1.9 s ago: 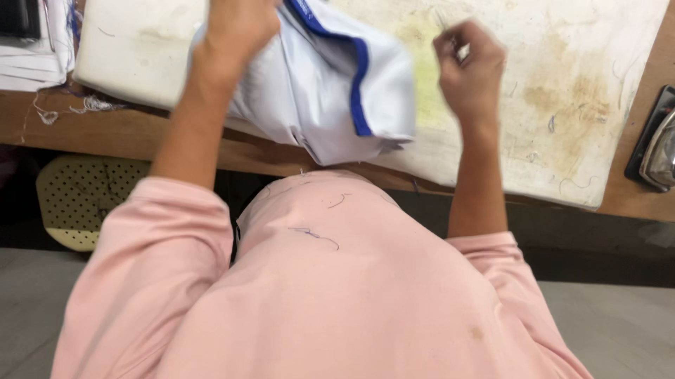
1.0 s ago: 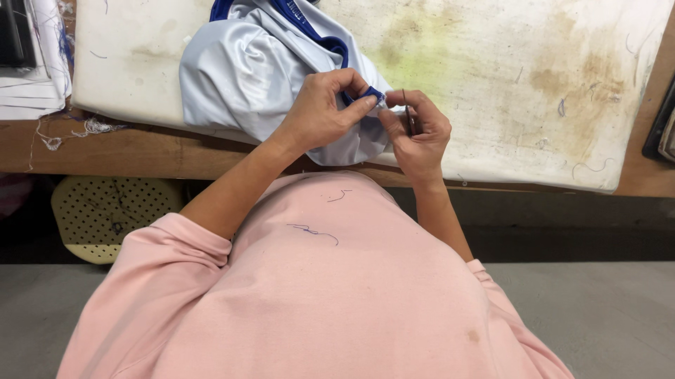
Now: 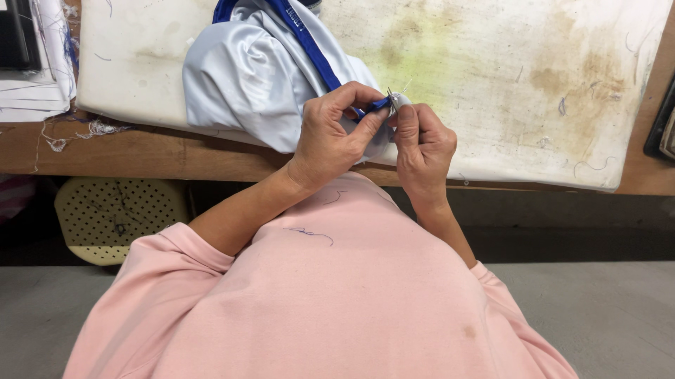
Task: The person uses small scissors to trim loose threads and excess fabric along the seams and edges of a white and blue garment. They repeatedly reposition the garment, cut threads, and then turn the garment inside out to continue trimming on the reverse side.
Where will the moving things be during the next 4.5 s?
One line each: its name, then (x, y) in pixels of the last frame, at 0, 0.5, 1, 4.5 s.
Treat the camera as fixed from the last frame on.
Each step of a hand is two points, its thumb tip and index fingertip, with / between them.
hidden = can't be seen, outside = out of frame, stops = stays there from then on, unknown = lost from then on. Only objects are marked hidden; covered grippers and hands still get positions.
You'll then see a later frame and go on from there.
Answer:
blue and white jersey shirt: (274, 74) (276, 76) (286, 79) (426, 85)
small red thread snips: (393, 106) (436, 107) (422, 99) hidden
left hand: (386, 110)/(386, 104) (377, 100)/(375, 96) (367, 130)/(359, 127) (453, 93)/(468, 69)
right hand: (404, 109)/(391, 125) (452, 96)/(420, 116) (412, 99)/(410, 95) (494, 17)/outside

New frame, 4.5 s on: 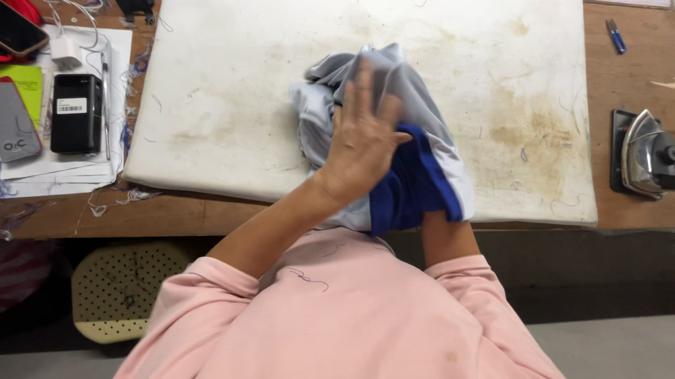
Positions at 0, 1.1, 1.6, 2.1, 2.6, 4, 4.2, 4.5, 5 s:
blue and white jersey shirt: (392, 142) (351, 122) (347, 141) (299, 112) (333, 109) (344, 106) (340, 119) (337, 118) (336, 114)
small red thread snips: hidden hidden (424, 132) (424, 132) (424, 132) (424, 132) (424, 133) (460, 140) (289, 137)
left hand: (413, 146)/(418, 128) (268, 49)/(262, 58) (229, 89)/(248, 84) (278, 87)/(293, 84) (294, 98)/(306, 91) (234, 119)/(281, 108) (252, 144)/(267, 133) (263, 171)/(241, 139) (286, 171)/(272, 134)
right hand: (431, 95)/(417, 80) (371, 92)/(334, 102) (469, 81)/(450, 53) (459, 69)/(448, 69) (308, 125)/(303, 124) (494, 41)/(513, 31) (441, 152)/(446, 141) (478, 163)/(482, 152) (294, 161)/(297, 155)

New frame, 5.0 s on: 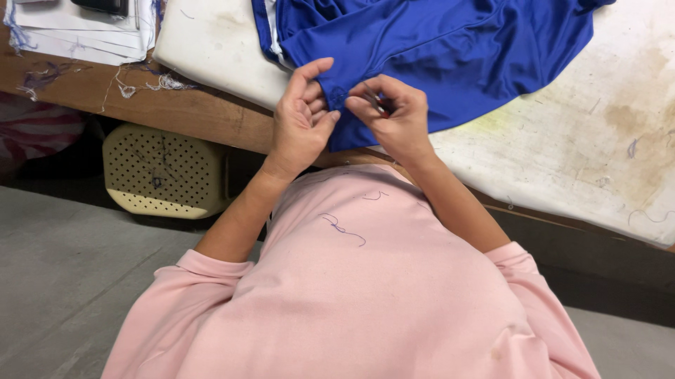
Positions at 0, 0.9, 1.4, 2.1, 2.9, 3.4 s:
small red thread snips: (380, 103) (423, 81) (435, 121) (402, 118) stops
left hand: (338, 115)/(331, 61) (360, 113)/(362, 103) (362, 111)/(371, 89) (364, 112)/(377, 89) (364, 116)/(378, 93) (365, 117)/(381, 94)
right hand: (350, 103)/(355, 96) (383, 89)/(385, 99) (410, 158)/(407, 130) (377, 119)/(400, 123) (380, 116)/(396, 124) (383, 116)/(396, 123)

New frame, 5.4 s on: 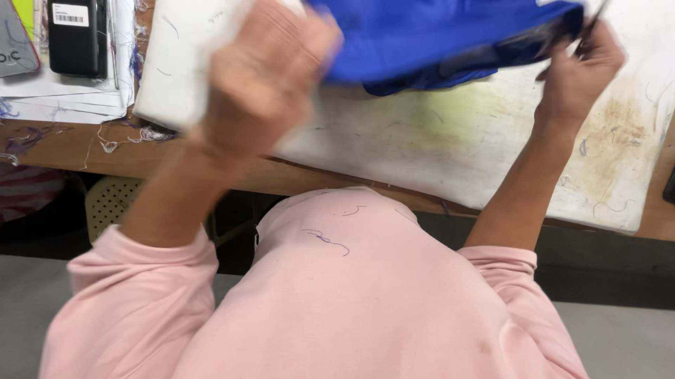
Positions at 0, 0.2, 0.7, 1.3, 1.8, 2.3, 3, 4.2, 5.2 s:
blue and white jersey shirt: (432, 37) (419, 60) (417, 54) (388, 59) (363, 54) (336, 54) (388, 89) (326, 67) (329, 71)
small red thread snips: (591, 29) (460, 116) (553, 116) (439, 156) (522, 27) (527, 16) hidden (485, 115) (472, 112)
right hand: (551, 36)/(553, 27) (436, 112)/(450, 81) (506, 87)/(515, 85) (415, 141)/(416, 133) (507, 18)/(512, 21) (492, 21)/(484, 13) (591, 60)/(612, 43) (452, 121)/(457, 103) (436, 116)/(442, 103)

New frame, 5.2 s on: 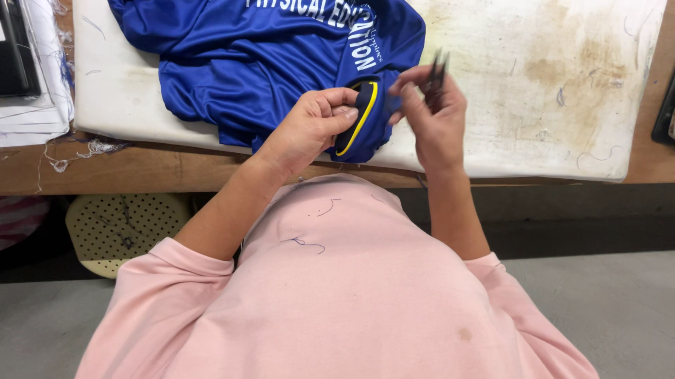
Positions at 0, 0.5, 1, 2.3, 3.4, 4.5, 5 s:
blue and white jersey shirt: (274, 58) (265, 57) (280, 61) (319, 68) (339, 74) (310, 98) (337, 29)
small red thread snips: (436, 80) (428, 82) (406, 114) (586, 91) (381, 63) (369, 112) hidden
left hand: (358, 112)/(373, 103) (354, 130)/(361, 82) (325, 145)/(325, 129) (194, 52)/(171, 16) (262, 101)/(282, 80) (133, 77)/(147, 80) unknown
right hand: (398, 90)/(403, 75) (395, 91)/(401, 81) (379, 118)/(391, 106) (544, 81)/(554, 79) (364, 80)/(365, 59) (377, 120)/(356, 113) outside

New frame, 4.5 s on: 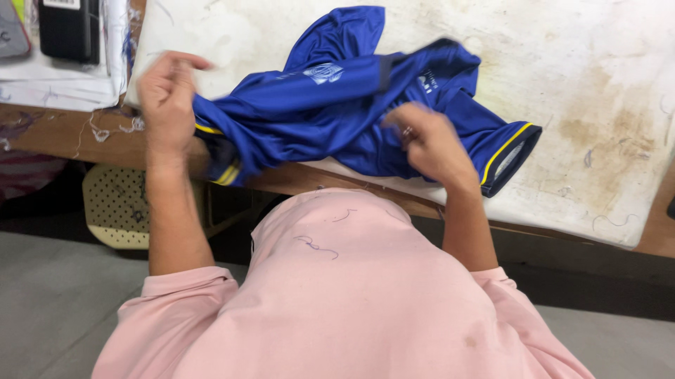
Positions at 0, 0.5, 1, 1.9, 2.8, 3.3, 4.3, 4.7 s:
blue and white jersey shirt: (353, 111) (382, 49) (404, 52) (367, 76) (379, 80) (378, 83) (375, 66) (369, 67)
small red thread snips: (406, 132) hidden hidden (458, 145) (440, 155) (425, 154) (453, 123) (465, 133)
right hand: (412, 141)/(394, 131) (567, 24)/(576, 20) (532, 111)/(560, 83) (446, 146)/(450, 134) (426, 151)/(433, 145) (422, 157)/(420, 150) (432, 128)/(437, 122) (461, 123)/(461, 126)

